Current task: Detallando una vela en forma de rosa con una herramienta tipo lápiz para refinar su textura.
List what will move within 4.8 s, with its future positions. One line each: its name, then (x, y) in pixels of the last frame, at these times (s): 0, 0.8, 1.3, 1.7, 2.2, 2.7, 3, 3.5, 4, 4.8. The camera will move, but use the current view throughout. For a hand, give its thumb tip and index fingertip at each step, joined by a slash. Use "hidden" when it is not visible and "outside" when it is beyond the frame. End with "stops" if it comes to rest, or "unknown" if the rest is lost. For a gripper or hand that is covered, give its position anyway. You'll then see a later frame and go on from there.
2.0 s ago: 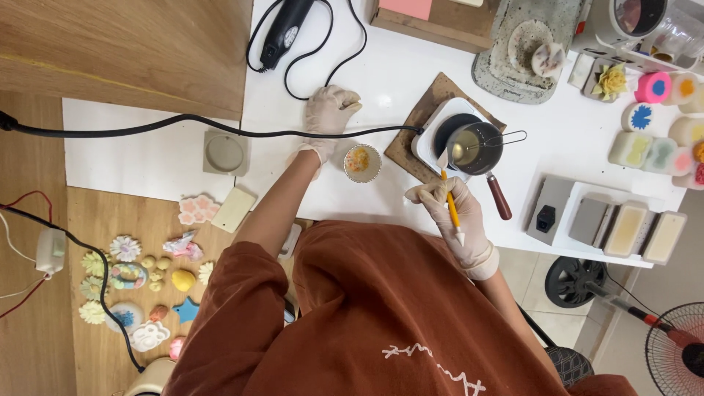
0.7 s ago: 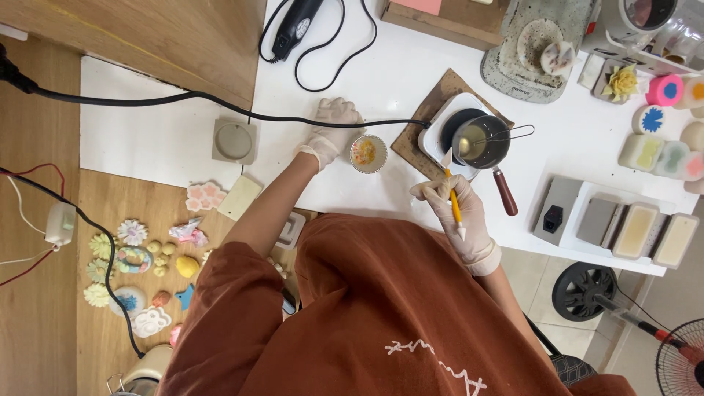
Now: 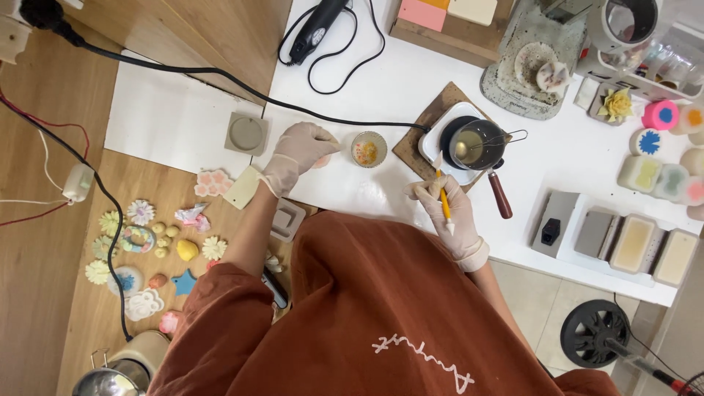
yellow craft knife: (444, 198) (423, 190) (411, 151) (392, 138) (371, 177) (374, 175) (370, 182) (368, 184) stops
paper cup with wax shavings: (367, 148) (370, 151) (371, 146) (351, 161) (335, 120) (357, 115) (354, 128) stops
pink silicone rose mold: (321, 158) (308, 147) stops
left hand: (340, 148)/(334, 151) (372, 185)/(370, 162) (383, 167)/(371, 132) (368, 174)/(356, 150) (351, 135)/(332, 106) (371, 136)/(354, 104) (342, 176)/(321, 160) (357, 181)/(337, 165) (353, 182)/(341, 166) (349, 195)/(321, 183)
right hand: (421, 192)/(431, 199) (412, 176)/(406, 174) (400, 140)/(395, 136) (392, 141)/(391, 128) (376, 188)/(364, 176) (378, 182)/(368, 174) (371, 190)/(365, 178) (366, 189)/(362, 179) stops

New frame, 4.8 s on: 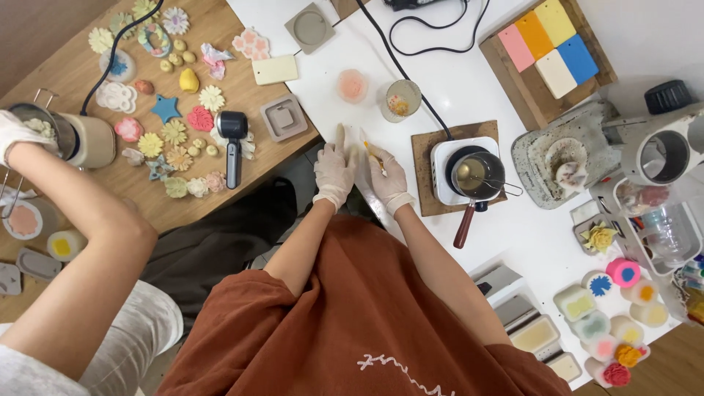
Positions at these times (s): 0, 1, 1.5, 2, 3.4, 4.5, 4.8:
yellow craft knife: (374, 156) (381, 166) (381, 162) (385, 171) (419, 171) (476, 148) (456, 147)
pink silicone rose mold: (351, 85) (351, 85) (351, 85) (351, 85) (351, 85) (431, 119) (383, 114)
left hand: (356, 154)/(339, 126) (359, 154)/(355, 133) (371, 150)/(368, 129) (379, 166)/(377, 146) (360, 119)/(323, 84) (441, 144)/(447, 86) (394, 106)/(393, 98)
right hand: (372, 159)/(371, 146) (379, 167)/(377, 155) (377, 161)/(373, 150) (391, 176)/(387, 163) (415, 177)/(415, 165) (454, 136)/(465, 142) (420, 139)/(458, 125)

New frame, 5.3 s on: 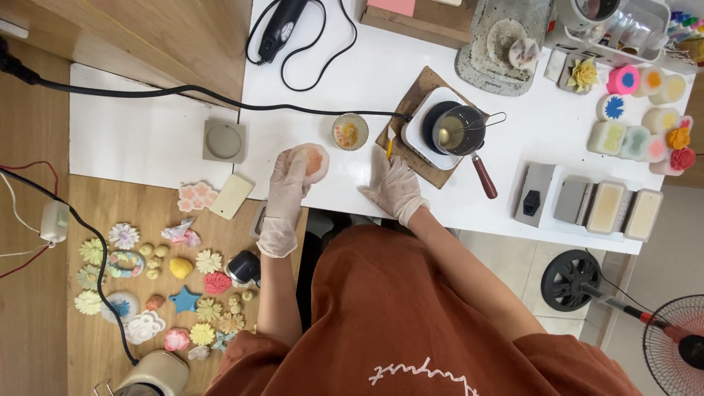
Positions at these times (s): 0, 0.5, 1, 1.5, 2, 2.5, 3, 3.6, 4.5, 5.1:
pink silicone rose mold: (309, 163) (351, 170) (528, 187) outside outside outside outside outside outside outside
left hand: (301, 154)/(305, 151) (338, 154)/(340, 150) (507, 171)/(499, 154) outside outside (692, 313)/(693, 321) (636, 327)/(624, 328) outside outside/(698, 320) outside
right hand: (360, 191)/(382, 146) (378, 186)/(394, 151) (527, 183)/(526, 177) outside outside outside outside (690, 384)/(683, 381) outside outside

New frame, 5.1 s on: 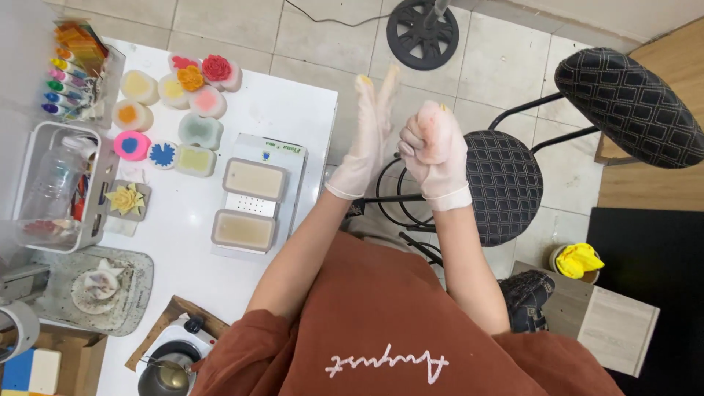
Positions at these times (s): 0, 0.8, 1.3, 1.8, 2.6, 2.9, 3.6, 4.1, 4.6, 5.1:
pink silicone rose mold: (429, 132) (401, 139) (393, 142) (388, 163) (366, 146) (364, 147) (365, 150) (370, 159) (371, 164) (375, 165)
left hand: (366, 85)/(397, 68) (372, 118)/(391, 120) (359, 118)/(382, 125) (360, 129)/(404, 136) (359, 132)/(372, 143) (360, 139)/(368, 145) (365, 152)/(367, 153) (374, 157)/(365, 158) (371, 162)/(369, 167) (372, 151)/(375, 162)
right hand: (440, 111)/(433, 134) (433, 126)/(418, 125) (427, 135)/(423, 146) (412, 144)/(412, 143) (413, 119)/(403, 106) (444, 103)/(447, 100) (422, 112)/(413, 111) (422, 122)/(414, 123) (419, 124)/(416, 123) (427, 125)/(424, 123)

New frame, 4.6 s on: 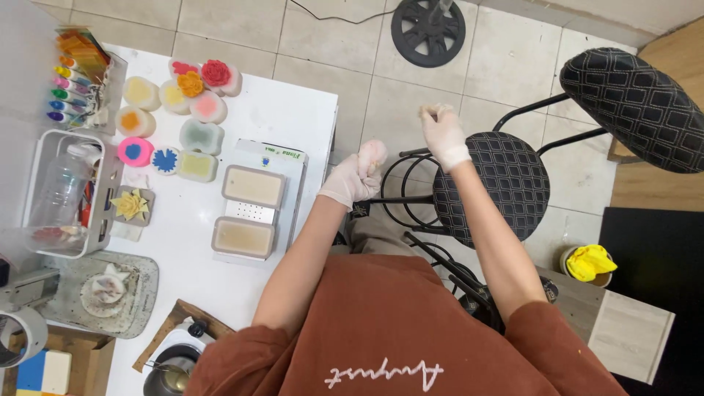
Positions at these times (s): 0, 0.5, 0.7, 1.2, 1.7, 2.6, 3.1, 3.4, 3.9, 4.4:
pink silicone rose mold: (372, 156) (375, 158) (376, 154) (374, 162) (376, 165) (370, 163) (371, 168) (368, 162) (374, 173) (374, 172)
left hand: (371, 155)/(369, 159) (372, 143)/(375, 154) (374, 144)/(375, 152) (366, 148)/(373, 161) (367, 151)/(375, 168) (360, 147)/(363, 161) (358, 158)/(357, 167) (362, 168)/(360, 152) (362, 170)/(362, 147) (365, 170)/(362, 153)
right hand: (419, 113)/(416, 112) (427, 114)/(424, 112) (416, 125)/(401, 123) (418, 126)/(410, 120) (422, 127)/(420, 130) (418, 125)/(392, 136) (423, 124)/(401, 131) (415, 142)/(388, 151) (434, 140)/(429, 131) (410, 164)/(399, 160)

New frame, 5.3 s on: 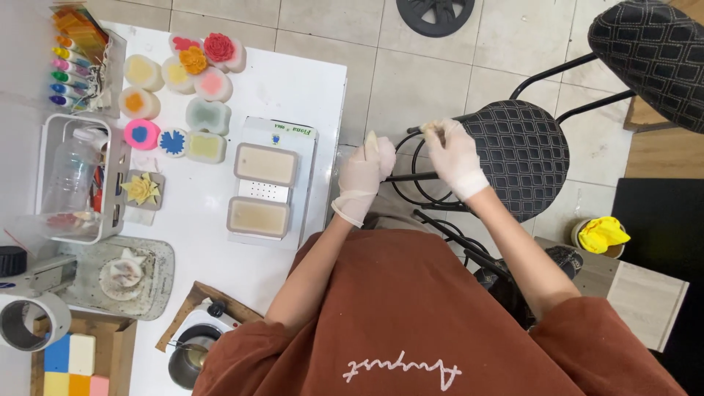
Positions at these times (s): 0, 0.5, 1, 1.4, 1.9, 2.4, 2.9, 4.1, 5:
pink silicone rose mold: (384, 156) (382, 149) (384, 146) (380, 155) (373, 154) (371, 157) (377, 166) (394, 192) (380, 159)
left hand: (371, 142)/(373, 148) (371, 126)/(384, 149) (381, 151)/(377, 159) (381, 154)/(372, 163) (376, 154)/(369, 161) (373, 151)/(366, 163) (380, 156)/(379, 166) (393, 159)/(396, 188) (380, 147)/(382, 155)
right hand: (429, 133)/(428, 130) (410, 118)/(387, 117) (410, 132)/(395, 127) (440, 105)/(425, 109) (428, 102)/(421, 112) (411, 104)/(396, 118) (414, 135)/(398, 141) (462, 95)/(432, 112) (408, 145)/(388, 151)

